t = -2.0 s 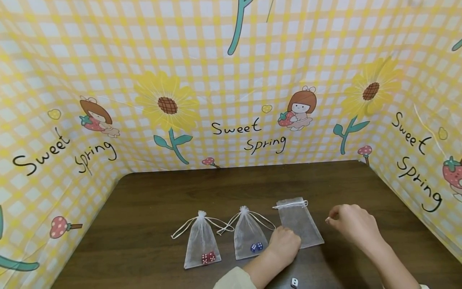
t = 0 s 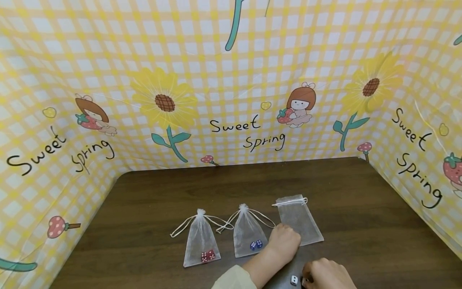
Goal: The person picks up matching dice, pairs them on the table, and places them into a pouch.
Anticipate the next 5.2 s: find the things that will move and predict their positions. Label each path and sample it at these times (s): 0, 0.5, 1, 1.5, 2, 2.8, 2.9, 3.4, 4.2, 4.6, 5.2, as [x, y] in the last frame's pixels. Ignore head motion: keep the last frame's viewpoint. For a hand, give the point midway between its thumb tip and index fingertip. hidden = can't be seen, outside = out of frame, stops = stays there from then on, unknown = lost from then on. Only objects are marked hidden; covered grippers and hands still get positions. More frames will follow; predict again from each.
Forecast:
sheer white drawstring pouch: [299, 220] [299, 220] [297, 220] [297, 220] [299, 216] [289, 205] [287, 207] [277, 224] [277, 230] [278, 224] [279, 233]
left hand: [285, 241] [286, 241] [286, 241] [285, 241] [283, 232] [276, 225] [273, 227] [261, 247] [263, 263] [258, 256] [236, 213]
right hand: [295, 281] [295, 282] [303, 264] [303, 256] [308, 253] [302, 228] [300, 226] [285, 211] [279, 214] [283, 215] [287, 229]

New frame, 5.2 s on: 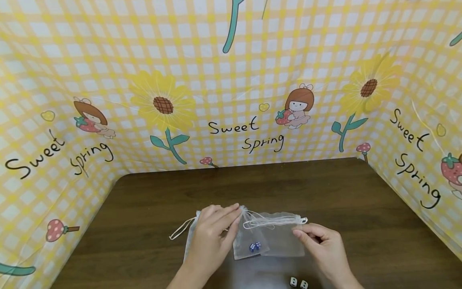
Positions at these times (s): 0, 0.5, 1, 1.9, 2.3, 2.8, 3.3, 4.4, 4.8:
white die with black pips: [304, 284] [304, 284] [304, 284] [304, 284] [304, 284] [304, 284] [303, 285] [310, 261] [308, 244]
sheer white drawstring pouch: [278, 234] [272, 245] [270, 252] [268, 253] [269, 253] [264, 253] [260, 242] stops
left hand: [234, 215] [246, 233] [244, 241] [252, 250] [244, 245] [242, 241] [238, 238] [236, 233] [238, 234]
right hand: [286, 230] [278, 241] [275, 246] [273, 246] [274, 247] [281, 252] [292, 279] [298, 261] [297, 244]

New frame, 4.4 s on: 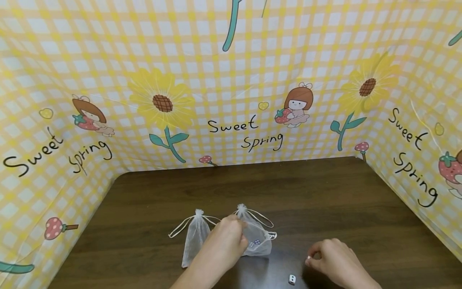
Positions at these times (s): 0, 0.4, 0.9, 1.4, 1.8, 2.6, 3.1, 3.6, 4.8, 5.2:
white die with black pips: [309, 258] [307, 242] [300, 231] [287, 224] [267, 230] [259, 242] [255, 249] [255, 251] stops
white die with black pips: [292, 279] [292, 279] [292, 279] [292, 279] [292, 279] [292, 279] [292, 279] [291, 279] [289, 230] [274, 223]
left hand: [235, 231] [237, 232] [238, 236] [239, 239] [240, 240] [241, 235] [241, 231] [240, 231] [240, 234] [240, 237]
right hand: [297, 259] [296, 242] [289, 233] [277, 226] [258, 229] [270, 224] [281, 269] [284, 281] [280, 230] [265, 225]

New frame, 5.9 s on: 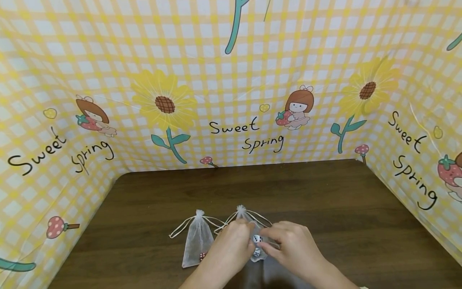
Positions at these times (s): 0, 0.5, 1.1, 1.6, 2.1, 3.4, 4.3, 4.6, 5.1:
white die with black pips: [256, 252] [257, 253] [258, 250] [256, 253] [268, 241] [271, 240] [266, 243] [264, 248] [264, 248]
white die with black pips: [257, 238] hidden hidden [266, 254] [279, 243] [281, 241] [276, 243] [275, 249] [274, 247]
sheer white drawstring pouch: [258, 247] [260, 246] [260, 244] [263, 240] [271, 233] [276, 229] [272, 231] [269, 233] [268, 233]
left hand: [242, 233] [242, 234] [242, 231] [246, 226] [245, 214] [227, 225] [216, 225] [213, 224] [211, 223]
right hand: [250, 239] [260, 231] [265, 246] [279, 235] [294, 222] [309, 216] [313, 216] stops

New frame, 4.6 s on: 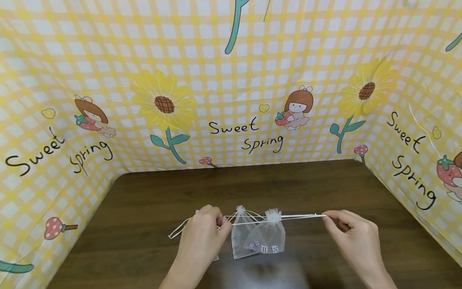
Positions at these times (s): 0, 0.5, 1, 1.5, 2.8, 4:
white die with black pips: [264, 249] [264, 249] [261, 242] [261, 243] [288, 242] [288, 243]
white die with black pips: [275, 249] [274, 248] [272, 241] [271, 242] [297, 243] [296, 244]
sheer white drawstring pouch: [269, 234] [268, 233] [266, 231] [265, 232] [290, 231] hidden
left hand: [213, 224] [211, 223] [209, 224] [208, 226] [239, 222] unknown
right hand: [315, 216] [315, 215] [315, 216] [317, 216] [330, 210] unknown

